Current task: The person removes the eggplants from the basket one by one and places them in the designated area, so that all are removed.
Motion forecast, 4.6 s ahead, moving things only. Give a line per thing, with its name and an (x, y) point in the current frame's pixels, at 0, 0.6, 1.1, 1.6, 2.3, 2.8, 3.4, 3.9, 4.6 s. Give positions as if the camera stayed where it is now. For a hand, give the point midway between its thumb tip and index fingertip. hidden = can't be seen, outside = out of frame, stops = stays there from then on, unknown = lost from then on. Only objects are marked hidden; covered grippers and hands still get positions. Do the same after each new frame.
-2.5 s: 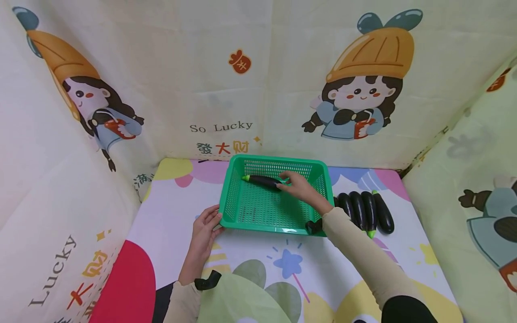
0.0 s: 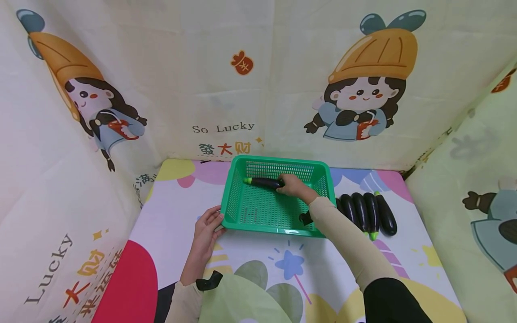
dark purple eggplant with green stem: (266, 183) (265, 182) (265, 182) (265, 184) (267, 179) (284, 167) (314, 158) (336, 158) (351, 168)
right hand: (276, 185) (267, 183) (261, 183) (261, 184) (267, 180) (284, 168) (316, 157) (338, 158) (352, 170)

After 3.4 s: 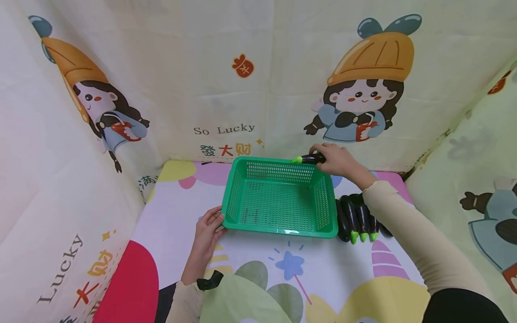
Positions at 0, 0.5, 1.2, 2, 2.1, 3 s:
dark purple eggplant with green stem: (313, 159) (335, 159) (350, 169) (350, 184) (350, 184) (352, 189)
right hand: (315, 158) (337, 159) (352, 170) (349, 183) (350, 185) (355, 188)

